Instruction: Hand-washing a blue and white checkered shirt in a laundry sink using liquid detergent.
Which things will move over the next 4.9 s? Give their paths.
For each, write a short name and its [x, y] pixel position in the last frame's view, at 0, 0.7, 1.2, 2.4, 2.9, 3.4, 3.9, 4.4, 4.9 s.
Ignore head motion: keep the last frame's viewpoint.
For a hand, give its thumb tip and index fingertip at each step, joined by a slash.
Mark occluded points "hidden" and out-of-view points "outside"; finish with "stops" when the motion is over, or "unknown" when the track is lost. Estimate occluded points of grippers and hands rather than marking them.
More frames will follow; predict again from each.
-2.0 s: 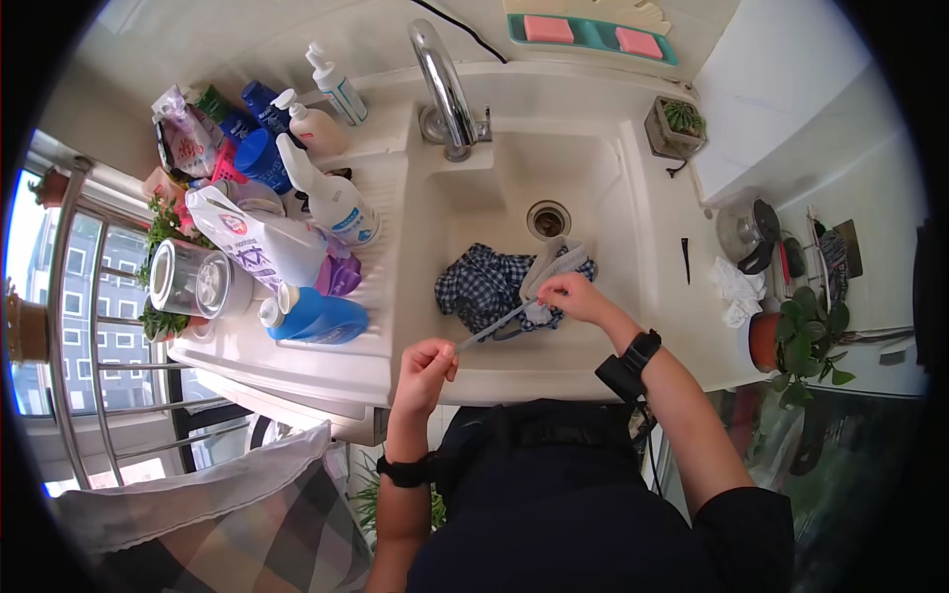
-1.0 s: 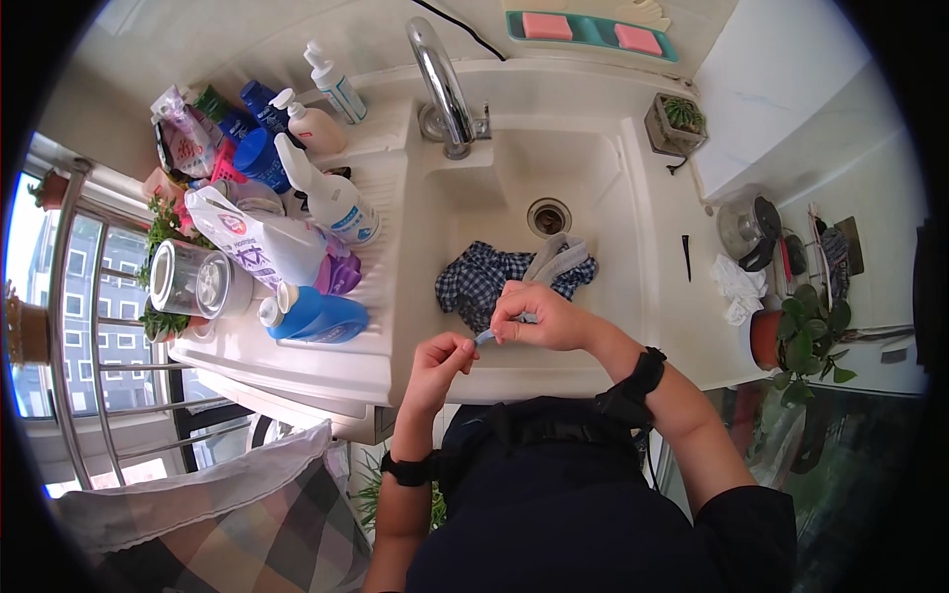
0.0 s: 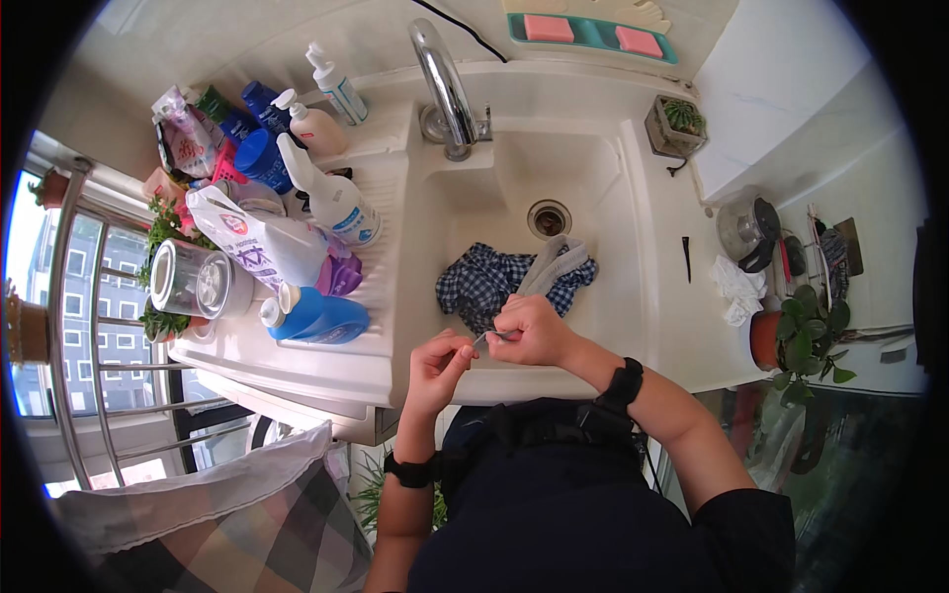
blue and white checkered garment: [503, 282] [503, 281] [503, 282] [502, 280] [502, 280] [503, 281] [503, 279] [501, 269] [509, 263]
left hand: [470, 348]/[475, 353] [466, 347]/[472, 354] [465, 345]/[471, 354] [474, 341]/[480, 348] [474, 339]/[480, 346] [432, 330]/[440, 330] [427, 326]/[436, 327] [450, 324]/[456, 318] [489, 324]/[480, 296]
right hand: [492, 341]/[525, 338] [506, 323]/[537, 328] [520, 316]/[544, 324] [490, 334]/[490, 334] [495, 336]/[497, 336] [520, 319]/[513, 319] [513, 319]/[508, 319] [495, 318]/[489, 317] [496, 308]/[493, 318]

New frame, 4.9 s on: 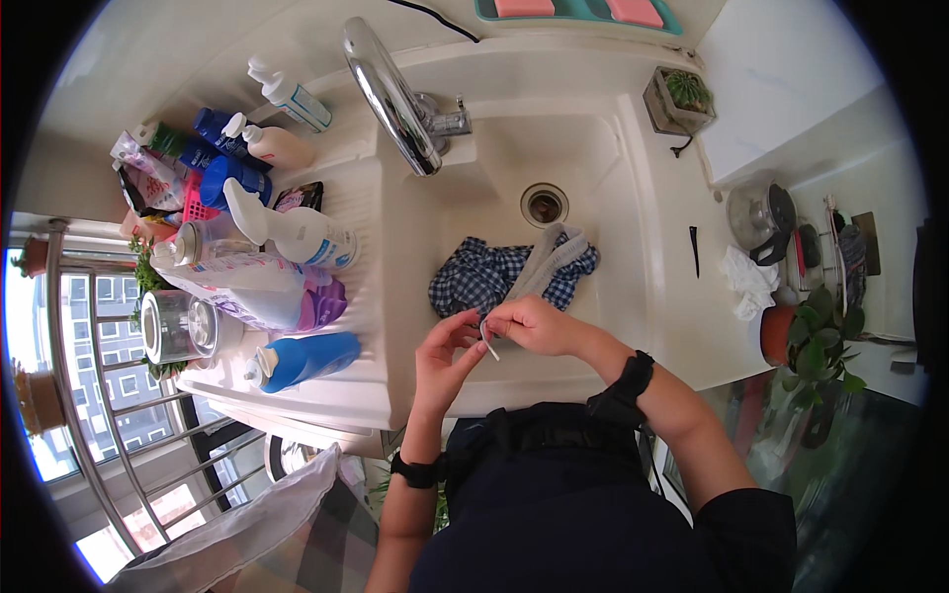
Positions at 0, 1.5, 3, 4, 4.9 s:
left hand: [485, 344]/[474, 314] [433, 334]/[457, 338] [443, 338]/[456, 337] [469, 340]/[473, 364] [459, 337]/[469, 356]
right hand: [491, 328]/[488, 336] [514, 343]/[510, 337] [489, 354]/[487, 349] [491, 360]/[507, 351] [495, 352]/[532, 341]

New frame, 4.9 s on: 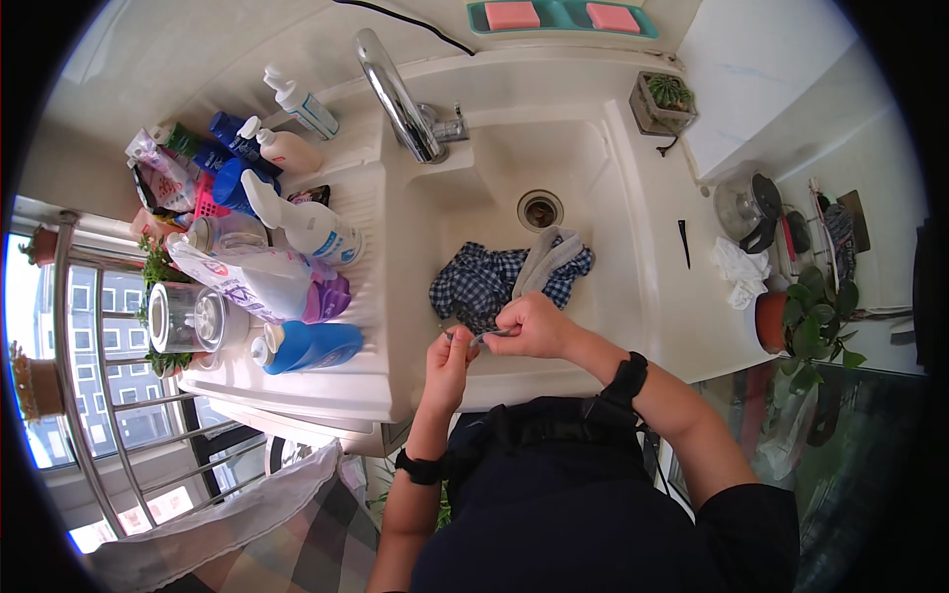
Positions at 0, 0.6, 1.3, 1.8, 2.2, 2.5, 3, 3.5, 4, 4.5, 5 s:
left hand: [458, 327]/[468, 346] [461, 328]/[470, 350] [459, 328]/[467, 351] [437, 329]/[449, 352] [429, 326]/[439, 349] [439, 327]/[446, 350] [409, 328]/[423, 349] [395, 329]/[410, 346] [445, 335]/[457, 357] [432, 328]/[446, 346] [447, 336]/[446, 326]
right hand: [493, 340]/[529, 329] [487, 339]/[520, 335] [497, 322]/[516, 329] [502, 322]/[522, 329] [491, 343]/[524, 341] [474, 352]/[494, 347] [503, 319]/[519, 328] [506, 310]/[520, 323] [466, 351]/[479, 355] [503, 333]/[502, 330] [506, 336]/[498, 330]

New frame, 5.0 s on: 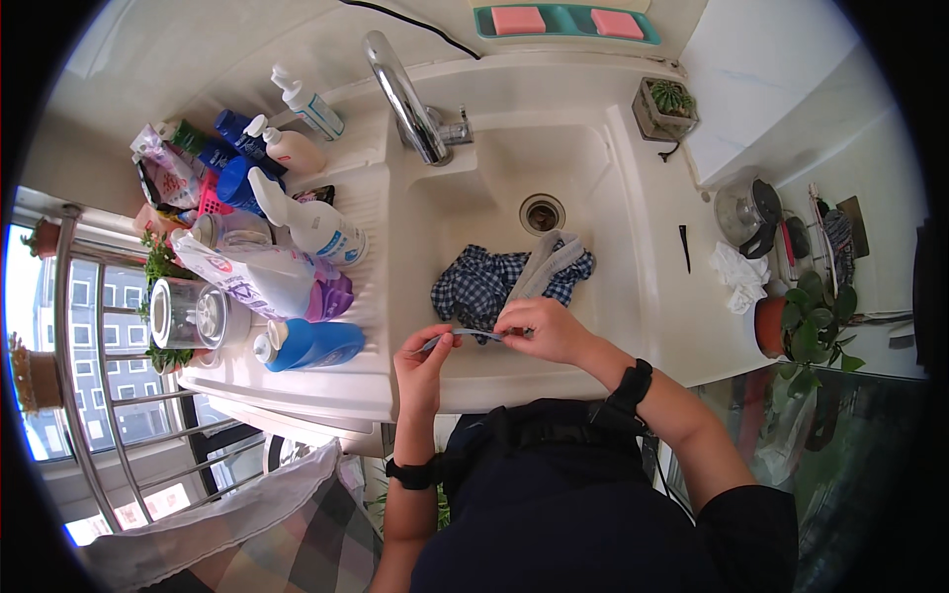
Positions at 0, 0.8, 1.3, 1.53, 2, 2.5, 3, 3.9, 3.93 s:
left hand: [448, 338]/[447, 328] [444, 342]/[442, 337] [429, 333]/[427, 330] [432, 333]/[432, 327] [424, 332]/[424, 328] [433, 327]/[434, 323] [422, 329]/[426, 325] [434, 320]/[446, 334] [432, 320]/[444, 335]
right hand: [507, 338]/[499, 332] [491, 349]/[489, 343] [499, 349]/[495, 342] [496, 349]/[495, 343] [542, 325]/[538, 322] [531, 342]/[526, 318] [513, 332]/[521, 334] [476, 331]/[472, 331] [475, 337]/[472, 337]

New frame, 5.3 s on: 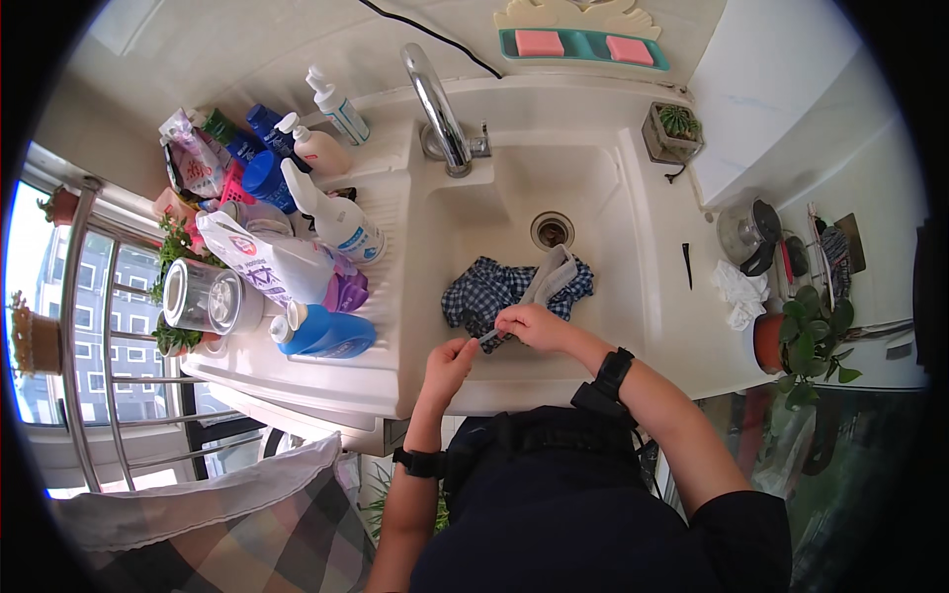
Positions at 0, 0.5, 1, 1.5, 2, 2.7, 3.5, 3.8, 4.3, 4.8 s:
left hand: [473, 341]/[472, 360] [476, 341]/[483, 346] [474, 334]/[478, 359] [456, 330]/[448, 355] [438, 329]/[444, 353] [459, 336]/[450, 359] [465, 346]/[476, 348] [463, 344]/[471, 348] [460, 346]/[466, 344] [456, 348]/[464, 347]
right hand: [501, 326]/[498, 330] [489, 344]/[488, 345] [493, 348]/[495, 349] [505, 335]/[499, 340] [518, 323]/[515, 328] [503, 323]/[525, 334] [519, 316]/[525, 334] [554, 302]/[559, 313] [562, 336]/[555, 323] [504, 305]/[505, 295]

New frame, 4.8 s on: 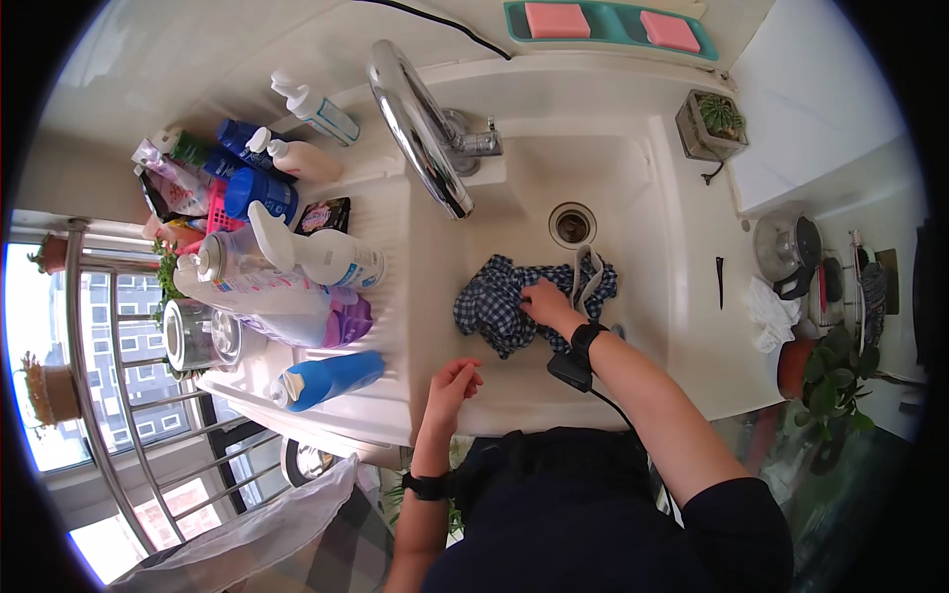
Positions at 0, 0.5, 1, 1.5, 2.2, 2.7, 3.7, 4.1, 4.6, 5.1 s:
blue and white checkered garment: [526, 301] [534, 290] [507, 306] [514, 315] [514, 310] [511, 336] [500, 327] [490, 333] [482, 328] [483, 325]
left hand: [470, 366]/[478, 363] [481, 351]/[487, 343] [488, 343]/[481, 318] [442, 335]/[492, 367] [485, 354]/[485, 357] [469, 319]/[509, 325] [438, 324]/[466, 309] [434, 332]/[459, 314] [401, 357]/[448, 332] [434, 365]/[454, 346]
right hand: [521, 306]/[522, 294] [566, 235]/[554, 229] [477, 344]/[468, 353] [552, 360]/[521, 322] [557, 288]/[542, 279] [524, 332]/[498, 327] [552, 309]/[538, 304] [538, 326]/[513, 315] [368, 379]/[344, 322] [345, 403]/[327, 358]

